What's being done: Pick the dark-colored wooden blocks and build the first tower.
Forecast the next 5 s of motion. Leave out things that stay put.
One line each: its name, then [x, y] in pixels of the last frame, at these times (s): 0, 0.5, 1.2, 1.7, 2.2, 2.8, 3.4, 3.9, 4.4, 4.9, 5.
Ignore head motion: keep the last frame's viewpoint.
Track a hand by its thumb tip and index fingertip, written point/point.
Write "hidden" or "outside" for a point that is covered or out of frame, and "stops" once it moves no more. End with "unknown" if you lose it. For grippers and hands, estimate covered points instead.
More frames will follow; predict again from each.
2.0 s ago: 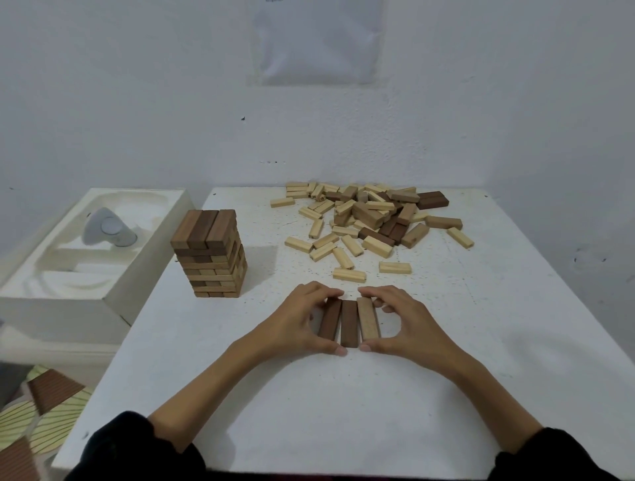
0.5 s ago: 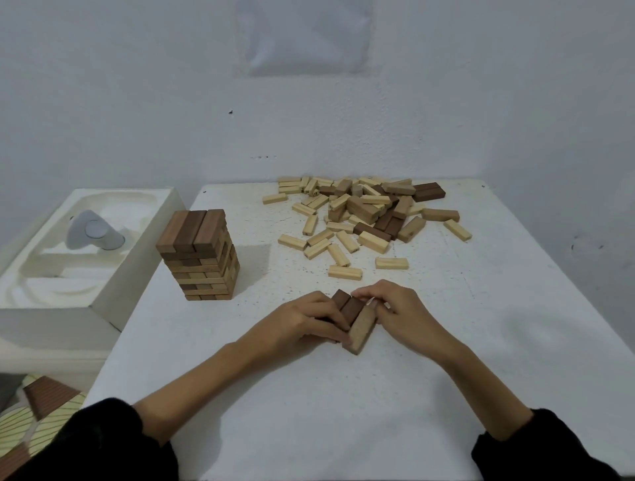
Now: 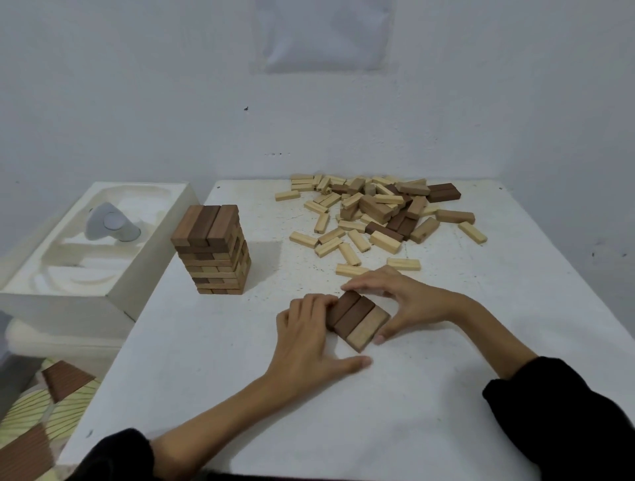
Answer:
row of three wooden blocks (two dark, one tan): [356, 319] [359, 320] [359, 320] [360, 319] [358, 320] [360, 319] [360, 320] [359, 313] [264, 217] [205, 210] [204, 212]
left hand: [371, 363]/[342, 298] [354, 356]/[330, 275] [351, 348]/[332, 278] [354, 347]/[334, 281] [354, 348]/[346, 290] [359, 355]/[335, 285] [361, 351]/[343, 273] [346, 341]/[353, 288] [245, 245]/[258, 193] [185, 227]/[202, 189] [185, 230]/[204, 190]
right hand: [367, 341]/[338, 286] [364, 363]/[391, 279] [367, 362]/[385, 281] [371, 357]/[381, 290] [368, 347]/[367, 290] [382, 362]/[385, 294] [368, 361]/[374, 279] [371, 344]/[363, 288] [270, 250]/[274, 192] [214, 231]/[219, 188] [214, 233]/[218, 191]

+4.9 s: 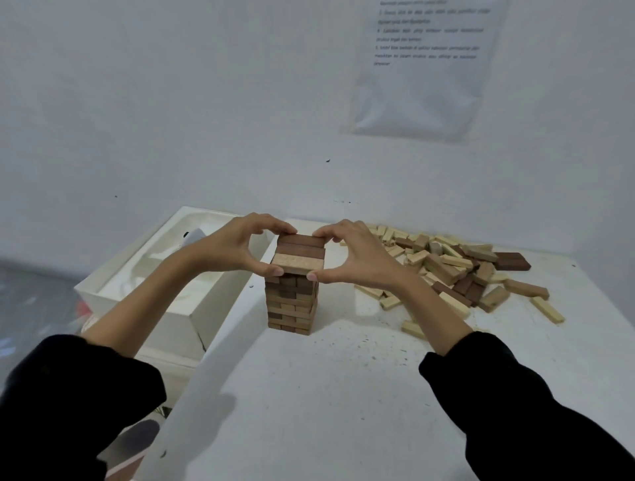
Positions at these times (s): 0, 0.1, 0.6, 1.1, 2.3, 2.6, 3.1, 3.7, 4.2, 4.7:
dark brown wooden block: [452, 295] [452, 295] [452, 295] [452, 295] [452, 295] [452, 295] [452, 295] [451, 296] [440, 295] [436, 304]
pair of wooden blocks (dark and tan): [485, 296] [485, 296] [485, 296] [485, 296] [485, 296] [485, 296] [485, 296] [486, 296] [482, 295] [502, 326]
left hand: [290, 269]/[298, 233] [288, 271]/[299, 234] [285, 272]/[299, 236] [259, 233]/[288, 238] [284, 227]/[288, 212] [370, 242]/[374, 234] [434, 300]/[452, 296] [427, 290]/[455, 281] [435, 298]/[443, 281] [436, 311]/[442, 289]
right hand: [305, 274]/[310, 234] [304, 275]/[309, 236] [297, 279]/[308, 237] [286, 291]/[328, 244] [329, 278]/[351, 231] [411, 275]/[412, 249] [492, 322]/[495, 306] [484, 316]/[485, 288] [461, 299]/[484, 276] [468, 336]/[500, 307]

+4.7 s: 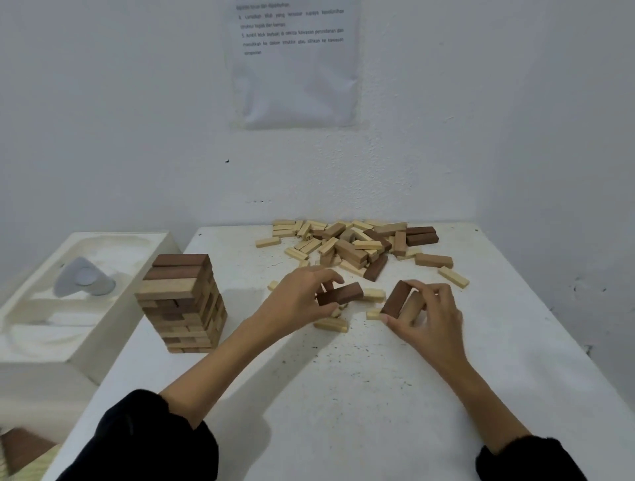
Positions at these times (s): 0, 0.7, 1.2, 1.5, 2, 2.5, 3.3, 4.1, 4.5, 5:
dark brown wooden block: [340, 294] [328, 380] [341, 376] [341, 377] [340, 377] [310, 338] [163, 257] [161, 266] stops
pair of wooden blocks (dark and tan): [404, 303] [372, 385] [367, 380] [368, 380] [367, 381] [337, 342] [184, 258] [177, 267] stops
left hand: [339, 302]/[344, 278] [323, 407]/[330, 344] [352, 411]/[350, 342] [353, 409]/[353, 344] [355, 409]/[354, 349] [322, 374]/[327, 311] [155, 283]/[182, 237] [150, 291]/[176, 250] [150, 300]/[174, 236] [152, 292]/[171, 237]
right hand: [374, 319]/[404, 284] [373, 428]/[369, 340] [372, 412]/[364, 346] [370, 411]/[363, 347] [361, 413]/[355, 349] [331, 374]/[327, 310] [172, 283]/[182, 233] [157, 292]/[177, 242] [175, 300]/[190, 238] [174, 291]/[187, 238]

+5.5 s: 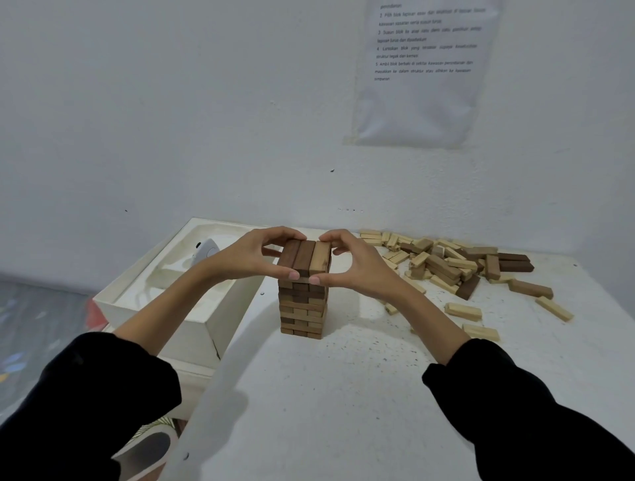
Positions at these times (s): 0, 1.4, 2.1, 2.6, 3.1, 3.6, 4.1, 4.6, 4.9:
medium brown wooden block: [443, 269] [443, 269] [446, 268] [445, 269] [445, 269] [437, 270] [429, 272] [434, 281] [424, 311]
dark brown wooden block: [467, 287] [467, 287] [470, 286] [509, 271] [507, 256] [491, 249] [492, 250] [524, 249] [517, 282]
dark brown wooden block: hidden [469, 254] [469, 254] [469, 254] [469, 254] [465, 256] [466, 263] [488, 266] [480, 308]
left hand: [299, 274]/[307, 242] [460, 334]/[465, 320] [442, 277]/[448, 256] [441, 277]/[451, 254] [439, 277]/[450, 253] [432, 276]/[443, 254] [422, 276]/[429, 261] [432, 290]/[429, 272] [423, 321]/[415, 304]
right hand: [308, 277]/[319, 237] [489, 349]/[487, 330] [458, 293]/[479, 269] [493, 285]/[510, 250] [472, 259]/[483, 255] [463, 264]/[468, 265] [459, 273]/[488, 272] [493, 263]/[504, 261] [489, 297]/[487, 298]

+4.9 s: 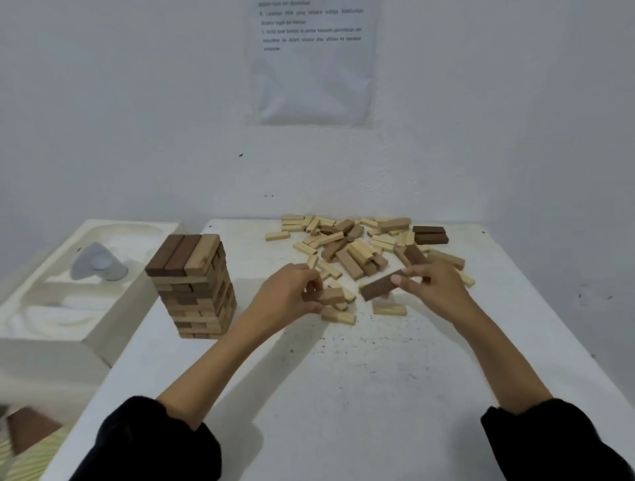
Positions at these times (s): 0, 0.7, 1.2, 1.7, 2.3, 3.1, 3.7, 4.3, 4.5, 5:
medium brown wooden block: [329, 296] [325, 357] [346, 359] [344, 357] [350, 357] [350, 358] [302, 275] [192, 233] [186, 241] [183, 242]
dark brown wooden block: [415, 256] [402, 352] [386, 344] [352, 343] [350, 342] [350, 343] [304, 260] [197, 221] [190, 229] [188, 231]
dark brown wooden block: [382, 286] [355, 388] [348, 375] [347, 375] [351, 374] [351, 375] [302, 294] [189, 246] [185, 254] [182, 256]
left hand: [329, 306]/[322, 289] [348, 384]/[335, 330] [341, 382]/[348, 326] [340, 380]/[339, 316] [356, 411]/[327, 322] [343, 389]/[343, 335] [285, 307]/[295, 253] [170, 257]/[190, 215] [165, 264]/[185, 225] [163, 265]/[182, 226]
right hand: [390, 275]/[391, 275] [378, 375]/[377, 338] [399, 358]/[388, 331] [355, 364]/[350, 322] [358, 413]/[377, 326] [361, 388]/[359, 335] [309, 318]/[318, 250] [199, 258]/[212, 217] [191, 264]/[203, 225] [186, 265]/[200, 226]

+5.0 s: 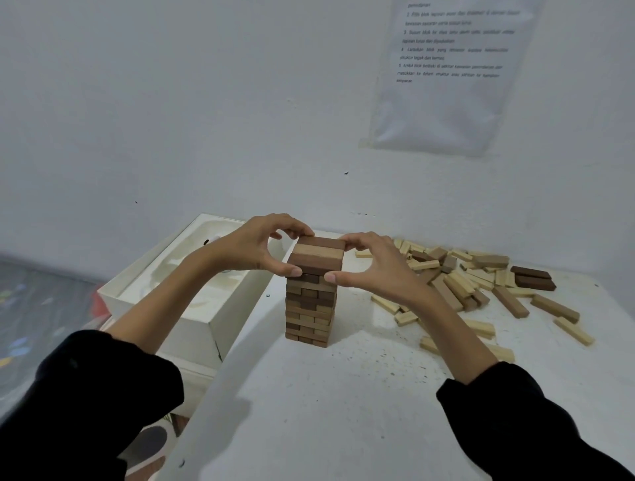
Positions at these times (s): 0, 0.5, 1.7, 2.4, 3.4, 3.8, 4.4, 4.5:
tan wooden block: [510, 301] [510, 301] [510, 301] [510, 301] [510, 301] [514, 300] [501, 293] [498, 293]
left hand: [306, 271]/[317, 236] [277, 216]/[294, 228] [285, 222]/[326, 242] [275, 204]/[296, 208] [448, 288]/[452, 280] [441, 267]/[429, 263] [434, 259]/[430, 257] [433, 257]/[428, 253]
right hand: [322, 273]/[335, 239] [309, 307]/[353, 245] [292, 303]/[342, 242] [343, 283]/[372, 236] [517, 338]/[524, 320] [510, 296]/[516, 287] [501, 299]/[484, 289] [480, 304]/[485, 290]

